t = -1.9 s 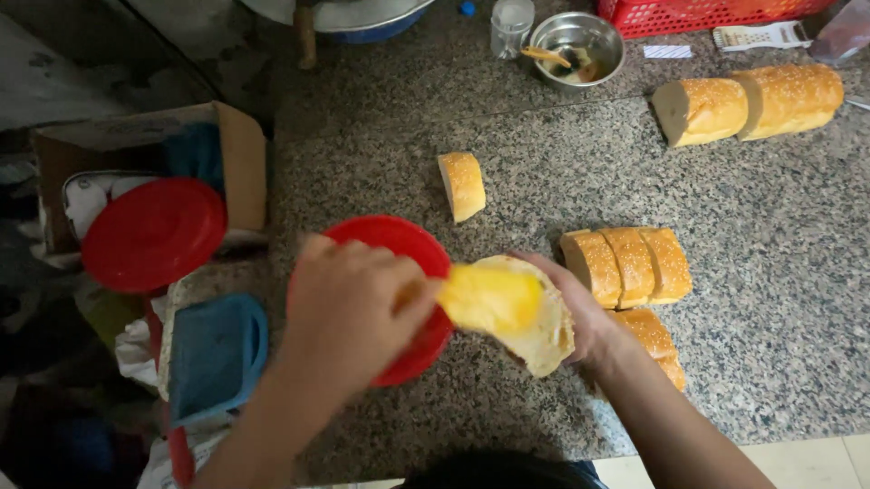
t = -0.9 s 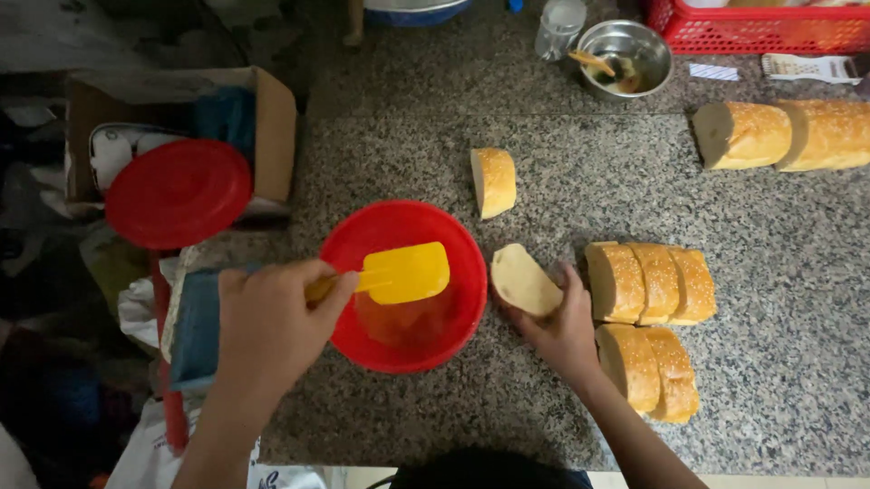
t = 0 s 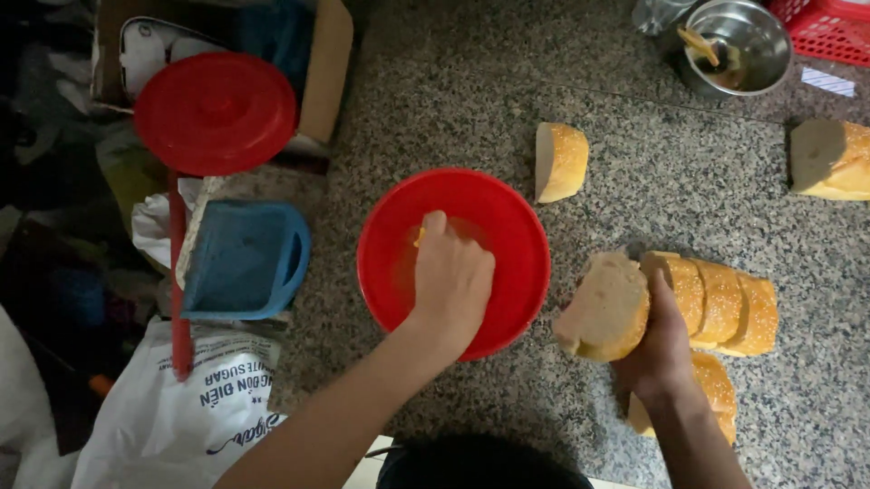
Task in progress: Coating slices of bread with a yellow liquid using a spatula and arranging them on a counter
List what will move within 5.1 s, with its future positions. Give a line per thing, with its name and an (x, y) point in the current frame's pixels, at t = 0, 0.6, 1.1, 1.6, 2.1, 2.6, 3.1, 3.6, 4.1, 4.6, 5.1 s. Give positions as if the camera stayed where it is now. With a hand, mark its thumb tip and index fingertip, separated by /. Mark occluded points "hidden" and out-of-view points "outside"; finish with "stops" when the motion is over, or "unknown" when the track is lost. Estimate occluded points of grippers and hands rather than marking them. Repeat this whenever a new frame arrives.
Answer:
yellow spatula: (421, 238) (460, 277) (532, 236) (535, 263) (570, 237) (530, 265) (551, 281) (436, 272) (422, 257) (459, 278) (465, 274)
sesame bread slice: (605, 308) (604, 316) (601, 288) (629, 296) (623, 311) (631, 309) (606, 322) (624, 305) (621, 309) (614, 310) (605, 295)
left hand: (443, 282)/(453, 292) (454, 264)/(435, 287) (509, 232)/(495, 239) (499, 265)/(480, 249) (543, 239)/(518, 220) (475, 263)/(476, 243) (540, 272)/(515, 271) (421, 268)/(408, 297) (456, 281)/(458, 311) (444, 272)/(435, 304) (435, 272)/(432, 274)
right hand: (653, 275)/(606, 265) (647, 274)/(582, 267) (663, 246)/(601, 236) (671, 253)/(603, 247) (672, 259)/(609, 244) (671, 256)/(616, 245) (655, 260)/(600, 253) (670, 278)/(611, 260) (653, 282)/(601, 263) (647, 281)/(597, 262) (665, 268)/(601, 253)

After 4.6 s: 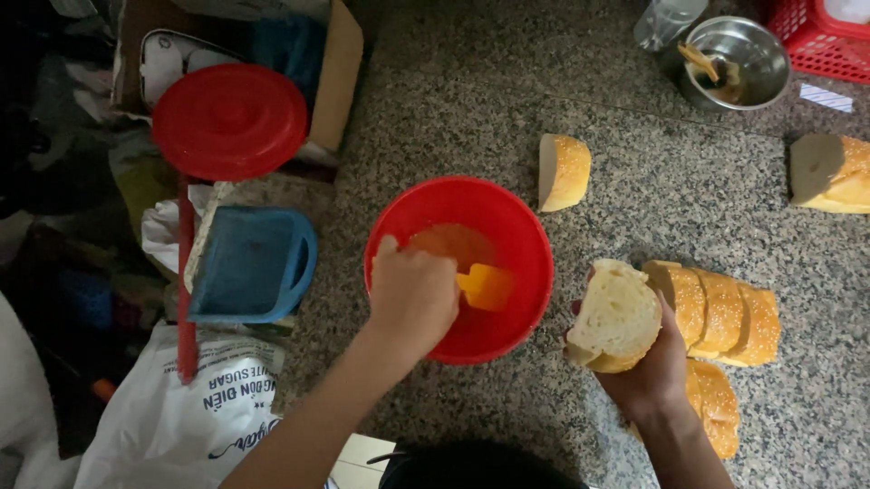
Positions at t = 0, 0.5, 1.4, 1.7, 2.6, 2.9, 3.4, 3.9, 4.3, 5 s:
yellow spatula: (464, 283) (470, 277) (606, 326) (666, 306) (653, 274) (533, 308) (606, 305) (602, 345) (582, 334) (621, 364)
sesame bread slice: (616, 316) (613, 303) (611, 316) (628, 359) (626, 351) (670, 327) (665, 338) (708, 359) (817, 422) (740, 423)
left hand: (448, 276)/(440, 308) (441, 275)/(437, 277) (600, 307)/(561, 305) (665, 284)/(626, 269) (644, 259)/(585, 276) (531, 305)/(506, 292) (570, 313)/(573, 286) (593, 334)/(570, 328) (579, 328)/(547, 329) (621, 367)/(588, 356)
right hand: (649, 287)/(599, 269) (666, 275)/(603, 260) (632, 262)/(557, 274) (646, 270)/(571, 278) (660, 280)/(586, 283) (699, 270)/(638, 275) (691, 282)/(633, 284) (740, 310)/(677, 298) (866, 387)/(797, 381) (757, 387)/(726, 368)

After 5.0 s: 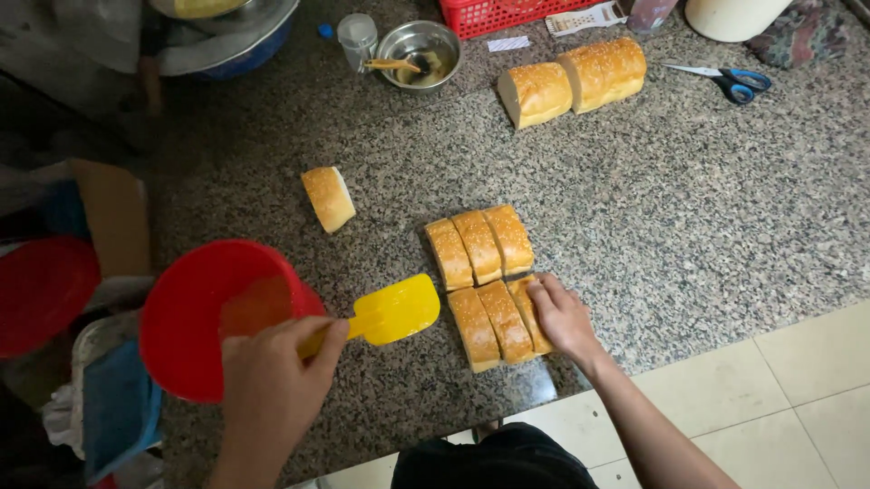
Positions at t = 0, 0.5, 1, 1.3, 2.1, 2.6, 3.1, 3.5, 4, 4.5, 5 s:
yellow spatula: (357, 325) (348, 279) (338, 225) (326, 226) (109, 311) (148, 306) (244, 316) (258, 321) (243, 323) (172, 283) (191, 307)
sesame bread slice: (523, 96) (523, 96) (523, 91) (488, 97) (375, 193) (360, 283) (374, 291) (377, 293) (368, 290) (340, 279) (360, 274)
left hand: (345, 328)/(337, 332) (341, 287)/(331, 283) (335, 239)/(316, 232) (318, 242)/(307, 229) (89, 332)/(110, 360) (126, 325)/(160, 326) (228, 311)/(233, 333) (251, 327)/(246, 353) (225, 321)/(232, 326) (158, 295)/(143, 291) (169, 319)/(148, 313)
right hand: (535, 280)/(527, 276) (551, 187)/(552, 181) (513, 109)/(540, 88) (472, 112)/(517, 72) (400, 170)/(391, 169) (358, 233)/(341, 253) (383, 249)/(357, 265) (388, 253)/(363, 265) (382, 248)/(359, 260) (356, 232)/(333, 241) (377, 227)/(350, 241)

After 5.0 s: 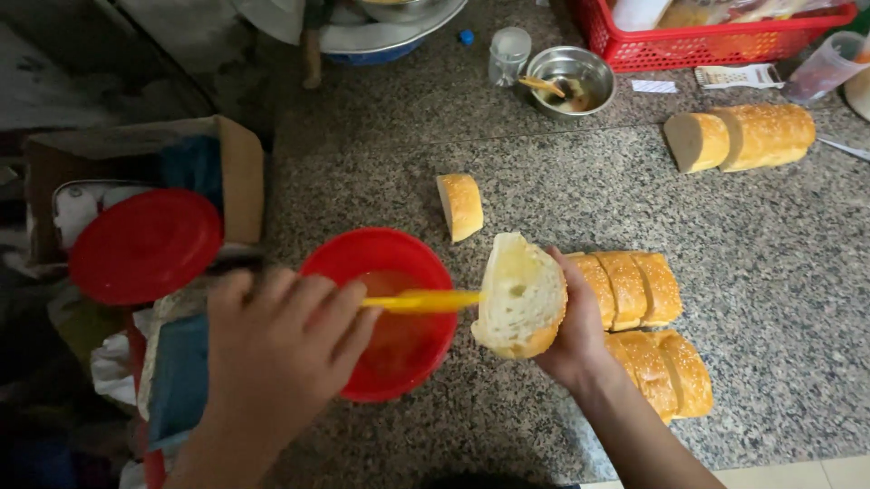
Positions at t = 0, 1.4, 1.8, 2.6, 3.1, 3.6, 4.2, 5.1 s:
yellow spatula: (394, 303) (398, 318) (388, 324) (430, 298) (452, 325) (459, 267) (390, 333) (327, 311)
sesame bread slice: (522, 296) (532, 310) (525, 314) (506, 291) (499, 323) (513, 344) (537, 315) (495, 301)
left hand: (371, 311)/(351, 300) (382, 314)/(382, 349) (370, 323)/(369, 355) (411, 314)/(407, 294) (441, 306)/(409, 322) (451, 252)/(412, 264) (380, 324)/(357, 330) (314, 315)/(303, 321)
right hand: (553, 251)/(510, 258) (556, 274)/(512, 283) (545, 281)/(510, 284) (542, 253)/(499, 266) (504, 263)/(462, 289) (517, 273)/(485, 303) (552, 255)/(517, 281) (494, 332)/(538, 286)

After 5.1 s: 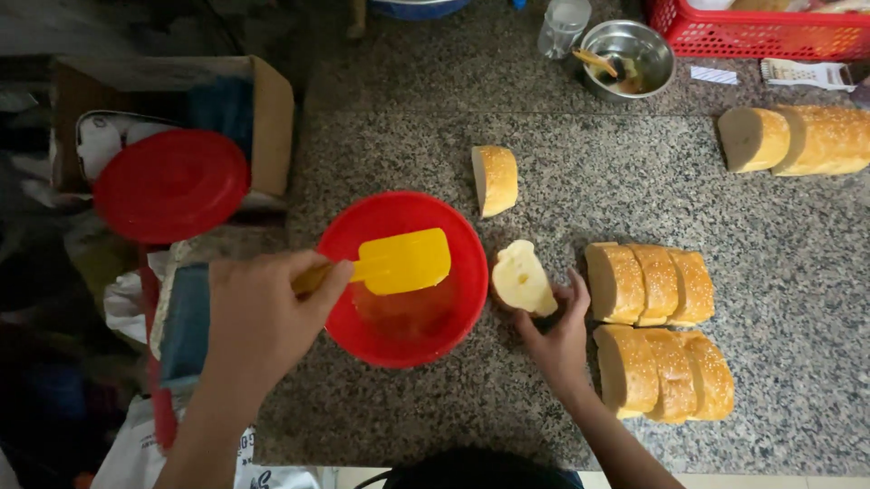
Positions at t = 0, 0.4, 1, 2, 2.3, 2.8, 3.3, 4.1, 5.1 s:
yellow spatula: (362, 269) (375, 272) (423, 286) (469, 237) (458, 292) (444, 271) (417, 270) (423, 288) (435, 250)
sesame bread slice: (523, 280) (514, 268) (557, 295) (533, 285) (556, 283) (554, 303) (555, 293) (557, 297) (537, 268)
left hand: (349, 271)/(336, 276) (370, 272)/(348, 279) (409, 283)/(405, 319) (436, 246)/(438, 234) (432, 321)/(440, 285) (433, 267)/(422, 259) (405, 262)/(388, 274) (409, 288)/(405, 328) (409, 254)/(400, 253)
right hand: (519, 311)/(570, 270) (481, 290)/(529, 231) (588, 247)/(546, 255) (573, 237)/(527, 242) (590, 241)/(535, 241) (582, 247)/(533, 254) (596, 247)/(541, 250) (572, 269)/(539, 257) (582, 233)/(535, 226)

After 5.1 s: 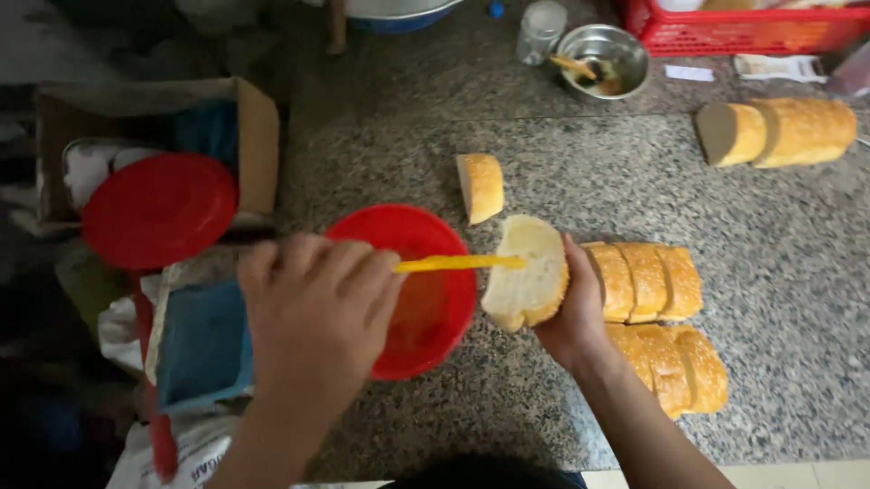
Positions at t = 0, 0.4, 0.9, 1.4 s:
yellow spatula: (421, 264) (428, 305) (518, 277) (455, 326)
sesame bread slice: (526, 273) (559, 273) (545, 334) (575, 306)
left hand: (396, 269)/(387, 269) (383, 329)/(403, 298) (515, 267)/(491, 247) (446, 316)/(416, 328)
right hand: (567, 236)/(522, 231) (582, 240)/(539, 244) (536, 266)/(500, 286) (602, 252)/(544, 272)

